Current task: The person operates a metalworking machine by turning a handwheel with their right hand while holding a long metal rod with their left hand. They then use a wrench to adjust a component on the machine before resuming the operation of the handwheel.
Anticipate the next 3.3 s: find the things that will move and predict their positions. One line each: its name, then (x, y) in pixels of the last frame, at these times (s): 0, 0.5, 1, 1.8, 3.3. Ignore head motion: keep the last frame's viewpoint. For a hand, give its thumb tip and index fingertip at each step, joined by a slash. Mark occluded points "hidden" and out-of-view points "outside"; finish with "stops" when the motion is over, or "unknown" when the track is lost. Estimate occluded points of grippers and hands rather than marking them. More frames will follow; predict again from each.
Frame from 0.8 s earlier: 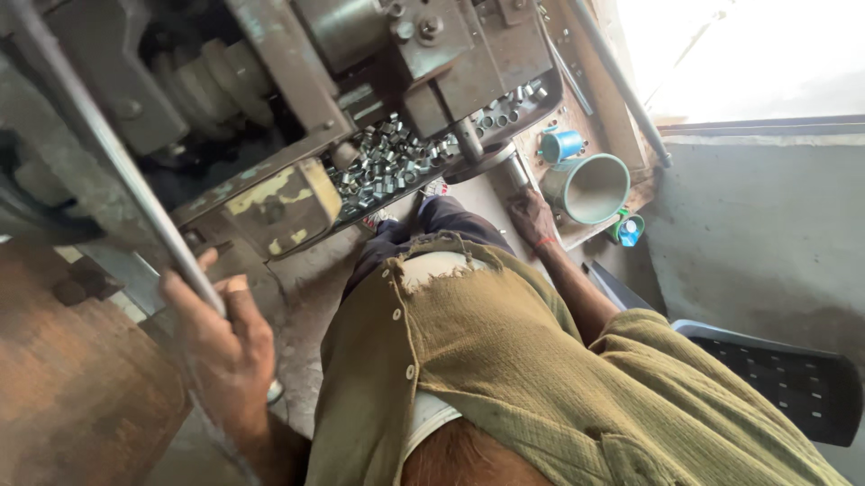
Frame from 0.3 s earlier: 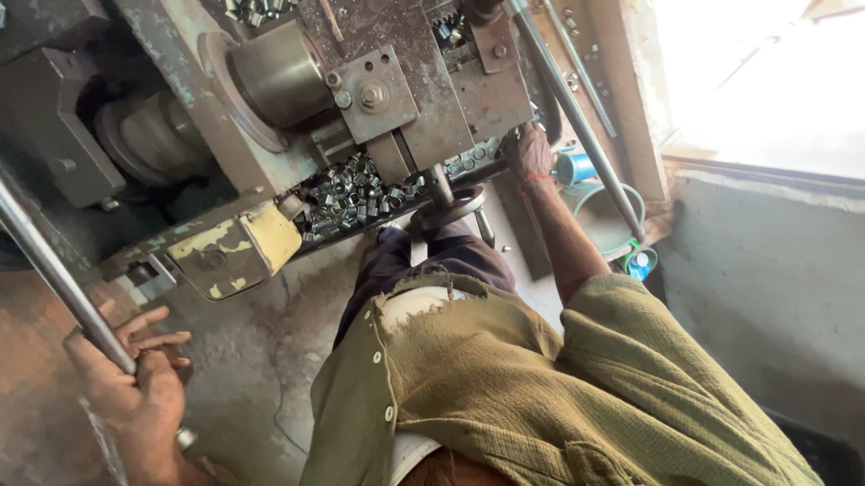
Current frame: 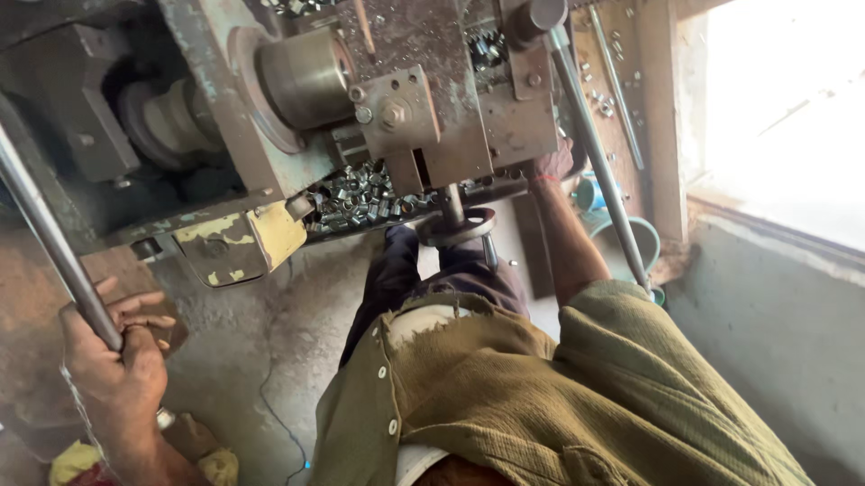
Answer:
small steel wrench: hidden hidden (536, 190) (392, 162) (426, 145)
right hand: (531, 135)/(537, 131) (541, 111)/(555, 121) (517, 241)/(520, 228) (390, 165)/(397, 152) (395, 151)/(406, 154)

